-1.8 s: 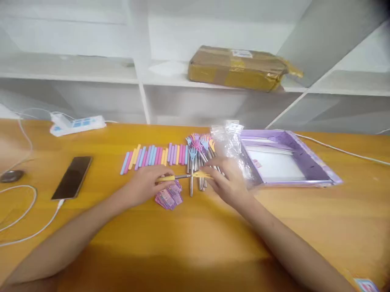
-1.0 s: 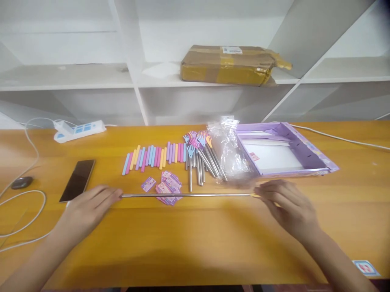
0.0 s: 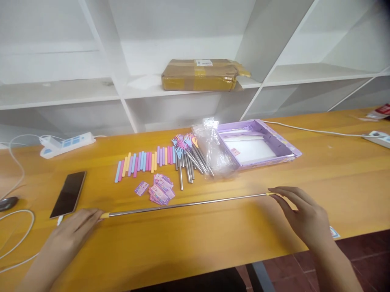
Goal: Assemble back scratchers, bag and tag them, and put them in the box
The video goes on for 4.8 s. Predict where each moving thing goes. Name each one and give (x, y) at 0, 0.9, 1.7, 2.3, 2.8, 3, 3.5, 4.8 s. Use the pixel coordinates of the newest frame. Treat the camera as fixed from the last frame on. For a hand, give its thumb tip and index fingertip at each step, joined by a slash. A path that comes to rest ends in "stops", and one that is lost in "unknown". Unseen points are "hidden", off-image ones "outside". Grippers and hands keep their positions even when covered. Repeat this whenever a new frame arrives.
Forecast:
yellow telescopic back scratcher: (186, 204) (180, 222) (177, 224) (182, 225) (193, 219) (198, 219) (199, 221) (177, 229)
left hand: (87, 226)/(103, 216) (167, 229)/(172, 222) (165, 228)/(168, 224) (126, 228)/(131, 229) (96, 231)/(100, 234) (95, 231)/(94, 241) (98, 231)/(95, 244) (168, 236)/(166, 240)
right hand: (275, 194)/(270, 192) (198, 217)/(194, 219) (194, 221)/(192, 222) (241, 215)/(232, 215) (285, 205)/(281, 202) (289, 205)/(286, 202) (291, 204)/(289, 200) (196, 224)/(189, 220)

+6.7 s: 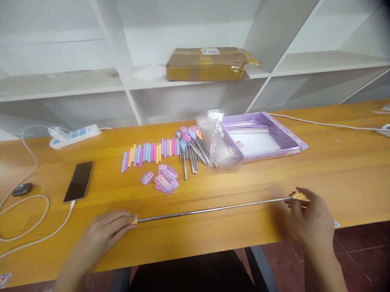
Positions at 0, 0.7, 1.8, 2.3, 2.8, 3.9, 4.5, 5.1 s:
yellow telescopic back scratcher: (210, 210) (181, 212) (167, 173) (172, 176) (169, 176) (178, 176) (176, 182) (159, 178)
clear plastic bag: hidden hidden (215, 139) (178, 161) (159, 178) (105, 166) (128, 170) (114, 171)
left hand: (133, 225)/(136, 222) (175, 219)/(175, 219) (162, 181)/(162, 173) (170, 192)/(173, 189) (167, 189)/(165, 196) (140, 174)/(144, 176) (161, 185)/(162, 184) (152, 177)/(154, 180)
right hand: (289, 198)/(291, 187) (210, 206)/(196, 199) (222, 148)/(225, 140) (176, 182)/(173, 182) (180, 171)/(178, 168) (180, 179)/(175, 175) (176, 185)/(175, 173) (176, 187)/(172, 187)

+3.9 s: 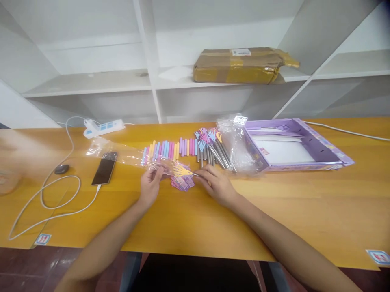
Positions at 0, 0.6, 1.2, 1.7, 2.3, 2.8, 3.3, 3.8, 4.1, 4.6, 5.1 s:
yellow telescopic back scratcher: (196, 174) (194, 180) (177, 174) (170, 168) (168, 178) (157, 167) (158, 167) (172, 170) (177, 174) (179, 175) (182, 179)
clear plastic bag: (131, 156) (150, 162) (138, 162) (139, 162) (162, 171) (157, 167) (158, 167) (169, 166) (174, 169) (175, 169) (181, 176)
left hand: (161, 168)/(163, 170) (179, 181)/(179, 180) (172, 172)/(172, 176) (167, 166)/(167, 168) (191, 196)/(190, 199) (179, 179)/(177, 182) (179, 178)/(175, 176) (183, 184)/(180, 176) (188, 194)/(187, 183) (191, 200)/(189, 186) (192, 206)/(191, 190)
right hand: (198, 177)/(193, 173) (194, 183)/(193, 171) (194, 185)/(189, 184) (198, 178)/(193, 180) (189, 202)/(189, 180) (192, 190)/(188, 181) (196, 186)/(190, 183) (196, 191)/(192, 189) (192, 191)/(191, 188) (191, 192)/(192, 189) (190, 200)/(198, 205)

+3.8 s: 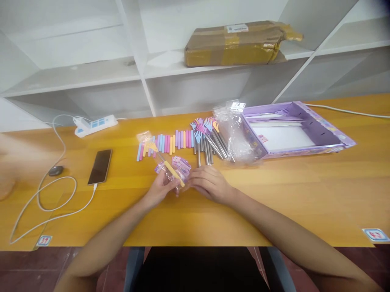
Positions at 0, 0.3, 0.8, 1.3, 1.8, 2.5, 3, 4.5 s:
yellow telescopic back scratcher: (166, 165) (173, 169) (174, 170) (177, 174) (195, 231) (187, 227) (185, 227) (188, 231)
clear plastic bag: (163, 161) (169, 164) (171, 164) (176, 171) (194, 227) (186, 220) (186, 220) (188, 226)
left hand: (179, 179)/(176, 170) (184, 188)/(184, 177) (187, 194)/(186, 180) (189, 201)/(188, 184) (194, 222)/(196, 211) (177, 173)/(176, 183) (173, 170)/(172, 180) (172, 171)/(176, 177)
right hand: (193, 185)/(188, 183) (189, 185)/(188, 182) (188, 186)/(188, 183) (185, 195)/(195, 199) (206, 269)/(199, 278) (183, 167)/(187, 161) (186, 164)/(191, 167) (185, 175)/(182, 172)

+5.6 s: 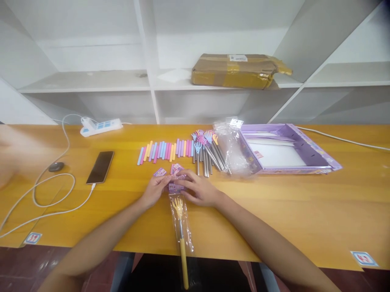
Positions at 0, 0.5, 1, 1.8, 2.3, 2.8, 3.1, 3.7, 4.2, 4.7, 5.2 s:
yellow telescopic back scratcher: (182, 239) (184, 239) (184, 238) (183, 239) (183, 240) (180, 233) (183, 201) (280, 133) hidden hidden hidden
clear plastic bag: (182, 234) (184, 233) (184, 233) (183, 234) (183, 235) (180, 227) (182, 199) (284, 127) hidden hidden hidden
left hand: (171, 177)/(178, 178) (175, 180)/(180, 179) (182, 191)/(182, 184) (180, 189)/(181, 187) (178, 192)/(180, 187) (176, 189)/(172, 184) (160, 167)/(164, 167) (165, 173)/(158, 191) (163, 171)/(157, 182) unknown
right hand: (182, 192)/(174, 184) (184, 183)/(179, 180) (185, 189)/(181, 190) (181, 191)/(175, 178) (183, 190)/(173, 176) (183, 230)/(182, 223) (181, 189)/(184, 192) (287, 127)/(281, 131) (252, 147)/(252, 144) (252, 148)/(251, 151) (258, 143)/(257, 143)

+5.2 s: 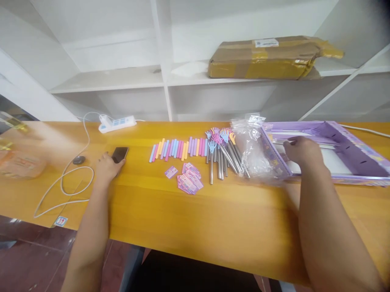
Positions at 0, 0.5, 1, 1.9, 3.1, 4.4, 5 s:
blue handle sleeve: (152, 153) (152, 153) (152, 153) (152, 153) (154, 150) (185, 169) (190, 175)
blue-headed metal back scratcher: hidden hidden hidden (231, 152) (229, 152) (229, 159) (221, 171)
left hand: (124, 159)/(107, 152) (189, 192)/(184, 195) (185, 183)/(174, 192) (179, 181)/(173, 188) (154, 156)/(151, 155) (181, 171)/(186, 168) (185, 177)/(192, 174)
right hand: (284, 143)/(283, 143) (277, 129)/(274, 129) (267, 133)/(266, 134) (259, 135)/(257, 136) (226, 154)/(229, 155) (234, 147)/(234, 155) (227, 165)/(224, 170)

